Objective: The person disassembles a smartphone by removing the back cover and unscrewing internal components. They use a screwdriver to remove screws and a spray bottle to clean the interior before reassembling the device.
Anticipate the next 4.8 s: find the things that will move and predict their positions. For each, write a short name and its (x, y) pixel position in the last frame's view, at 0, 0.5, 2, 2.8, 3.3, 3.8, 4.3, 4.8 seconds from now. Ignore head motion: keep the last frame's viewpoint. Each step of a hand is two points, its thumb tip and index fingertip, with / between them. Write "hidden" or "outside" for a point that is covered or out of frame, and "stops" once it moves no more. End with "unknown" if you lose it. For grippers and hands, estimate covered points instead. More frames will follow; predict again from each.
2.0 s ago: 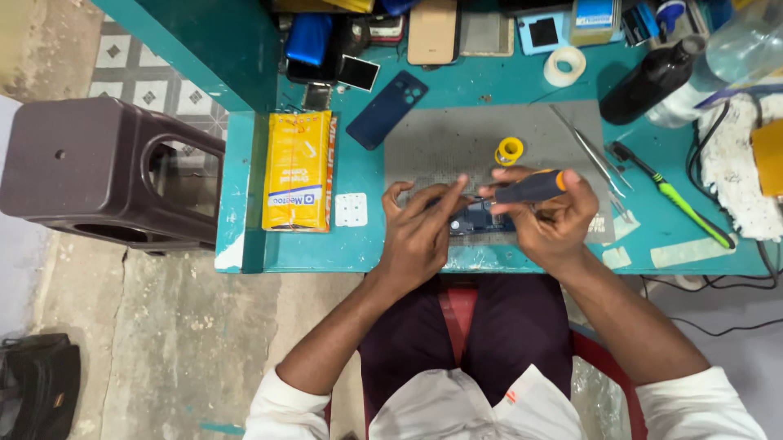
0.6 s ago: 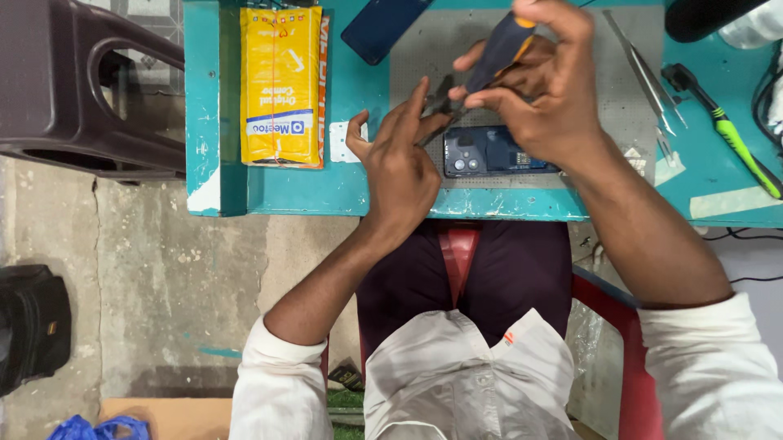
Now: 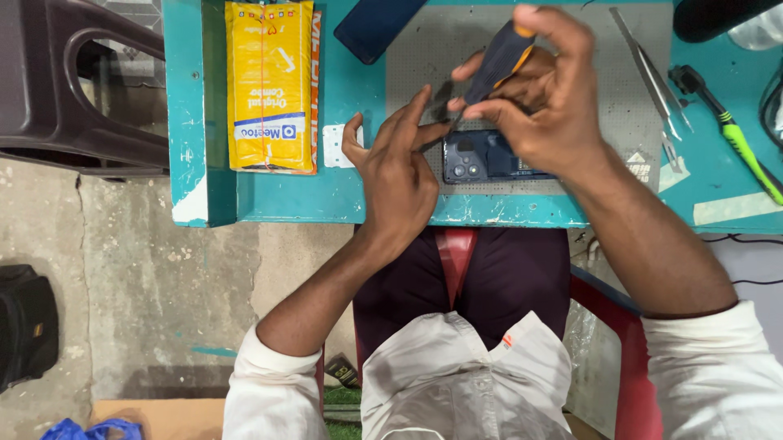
black and orange screwdriver: (495, 66) (472, 95) (467, 111) (456, 118) (456, 117) (460, 117) (471, 121) (460, 121)
left hand: (411, 151)/(421, 85) (406, 151)/(421, 91) (453, 153)/(442, 102) (455, 148)/(438, 124) (457, 150)/(439, 124) (458, 148)/(445, 122) (455, 151)/(448, 125) (441, 139)/(445, 110)
right hand: (476, 94)/(521, 24) (457, 128)/(481, 64) (467, 128)/(471, 84) (548, 88)/(536, 55) outside outside (468, 154)/(480, 82) (459, 143)/(459, 105)

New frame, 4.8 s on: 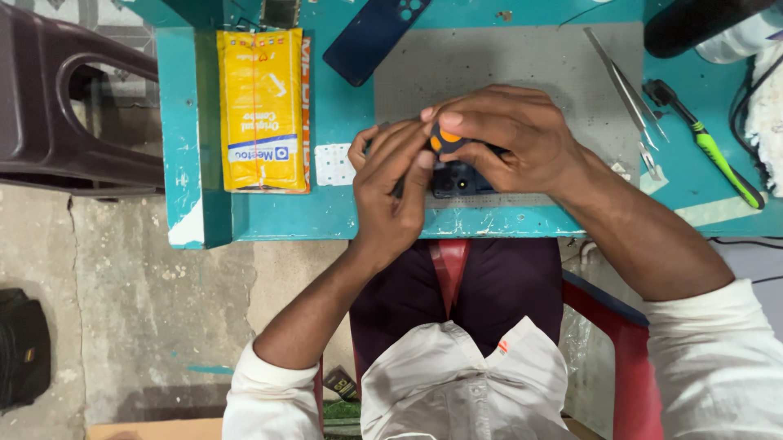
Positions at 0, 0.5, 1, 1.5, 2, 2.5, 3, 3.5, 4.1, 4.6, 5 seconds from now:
black and orange screwdriver: (447, 136) (446, 124) (449, 128) (438, 135) (441, 119) (443, 125) (436, 134) (442, 127) (446, 121) (449, 128) (443, 139)
left hand: (429, 154)/(432, 125) (391, 140)/(393, 120) (404, 176)/(418, 146) (427, 198)/(415, 139) (456, 208)/(427, 146) (458, 205)/(428, 148) (458, 206)/(423, 146) stops
right hand: (446, 157)/(445, 123) (444, 156)/(442, 108) (431, 164)/(452, 109) (435, 154)/(433, 116) (430, 166)/(439, 103) (428, 162)/(443, 104) (429, 154)/(429, 116) (426, 170)/(437, 109) (431, 157)/(446, 99) (436, 153)/(434, 112) (439, 161)/(437, 131)

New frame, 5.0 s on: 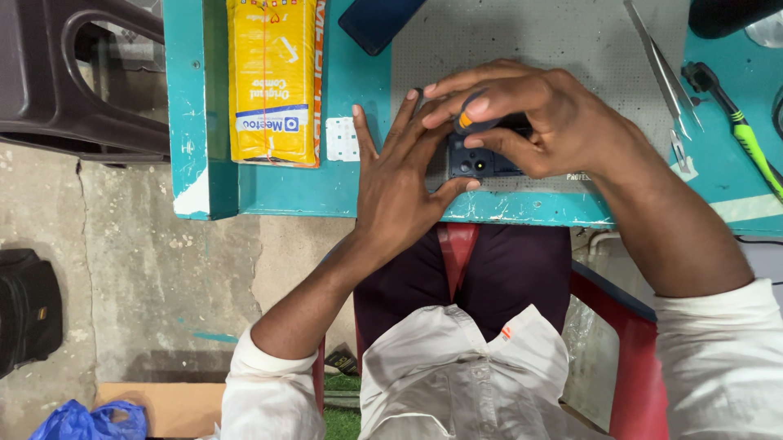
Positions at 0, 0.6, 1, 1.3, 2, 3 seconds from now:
black and orange screwdriver: (472, 115) (465, 115) (462, 104) (460, 100) (487, 110) (469, 108)
dark blue phone body without back cover: (495, 159) (495, 159) (538, 147) (541, 156) (493, 165) (537, 148)
left hand: (479, 188)/(446, 121) (479, 188)/(448, 119) (461, 179)/(449, 120) (464, 178)/(452, 119) (480, 185)/(452, 122) (462, 176)/(452, 121)
right hand: (465, 140)/(468, 104) (453, 133)/(466, 103) (441, 118)/(473, 72) (436, 113)/(474, 75) (484, 121)/(498, 79) (481, 131)/(490, 86)

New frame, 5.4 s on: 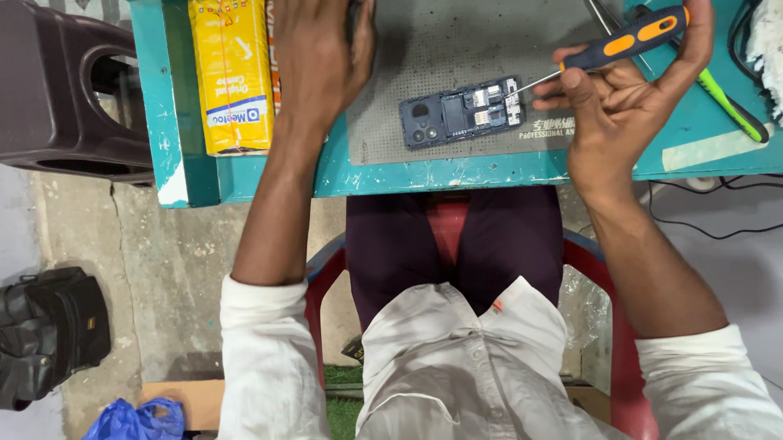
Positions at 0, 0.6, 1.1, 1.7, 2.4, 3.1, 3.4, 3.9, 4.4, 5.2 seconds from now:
black and orange screwdriver: (612, 48) (603, 120) (546, 187) (548, 206) (536, 223) (534, 220) (525, 231) (569, 116) (514, 188) (483, 209)
left hand: (363, 17)/(358, 6) (469, 243)/(462, 234) (426, 212)/(420, 210) (419, 208)/(417, 204) (417, 206)/(417, 204) (427, 222)/(423, 223) (437, 232)/(423, 232) (456, 167)/(458, 178) (445, 195)/(434, 208) (433, 201)/(435, 214)
right hand: (575, 89)/(693, 24) (553, 137)/(673, 107) (508, 195)/(603, 158) (647, 191)/(533, 214) (613, 216)/(500, 219) (613, 209)/(515, 209) (593, 230)/(498, 208) (526, 126)/(621, 103) (503, 208)/(503, 154) (494, 225)/(478, 174)

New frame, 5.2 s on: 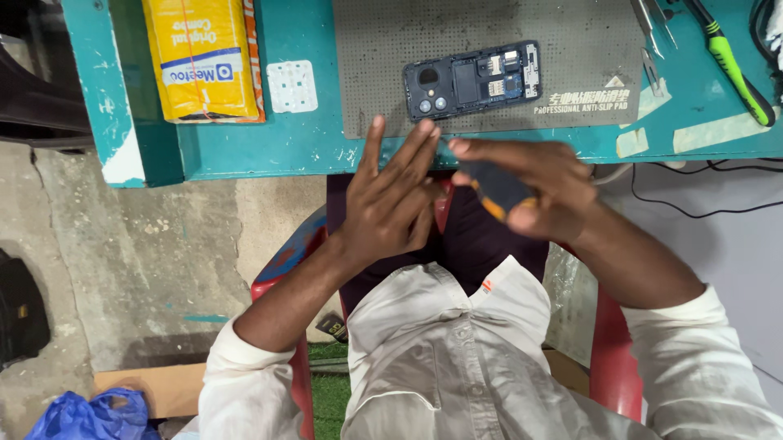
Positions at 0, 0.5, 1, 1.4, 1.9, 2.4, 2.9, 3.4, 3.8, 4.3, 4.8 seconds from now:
black and orange screwdriver: (495, 188) outside outside outside outside outside outside (585, 1) outside outside outside
dark blue phone body without back cover: (472, 81) (492, 72) (492, 72) (496, 72) (482, 67) (464, 76) stops
left hand: (430, 177)/(432, 191) (491, 49)/(511, 20) (510, 31)/(504, 18) (506, 21)/(509, 15) (477, 22)/(486, 16) (417, 118)/(411, 72) (414, 115)/(410, 72) (414, 115)/(409, 71) (413, 115)/(408, 69) (404, 119)/(399, 57) (398, 121)/(400, 61)
right hand: (507, 206)/(491, 150) outside outside outside (559, 3)/outside (548, 21)/outside (540, 41)/outside (526, 52)/outside (544, 30)/outside (547, 25)/outside (544, 18)/outside

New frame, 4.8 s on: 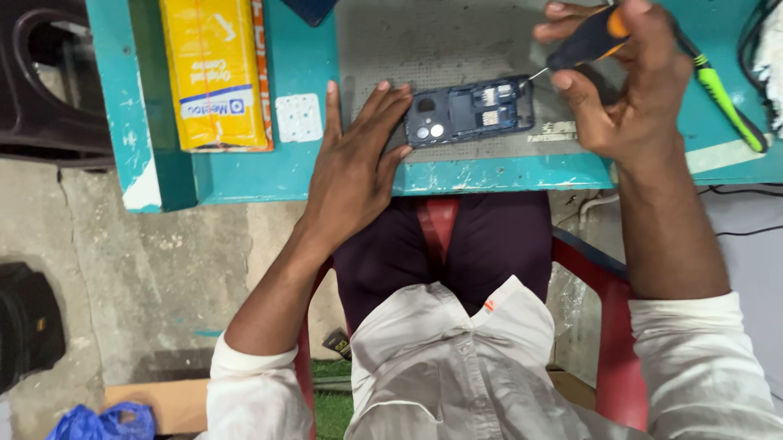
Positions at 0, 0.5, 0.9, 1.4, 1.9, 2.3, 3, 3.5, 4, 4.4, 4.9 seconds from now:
black and orange screwdriver: (586, 42) (591, 30) (597, 31) (583, 42) (589, 24) (587, 32) (581, 37) (587, 22) (591, 17) (597, 12) (586, 11)
right hand: (543, 62)/(627, 4) (554, 58)/outside (556, 68)/outside (533, 81)/(614, 4) (547, 64)/outside (549, 65)/(614, 2) (556, 61)/(610, 11) (527, 74)/outside (549, 60)/outside (544, 64)/outside (538, 58)/outside

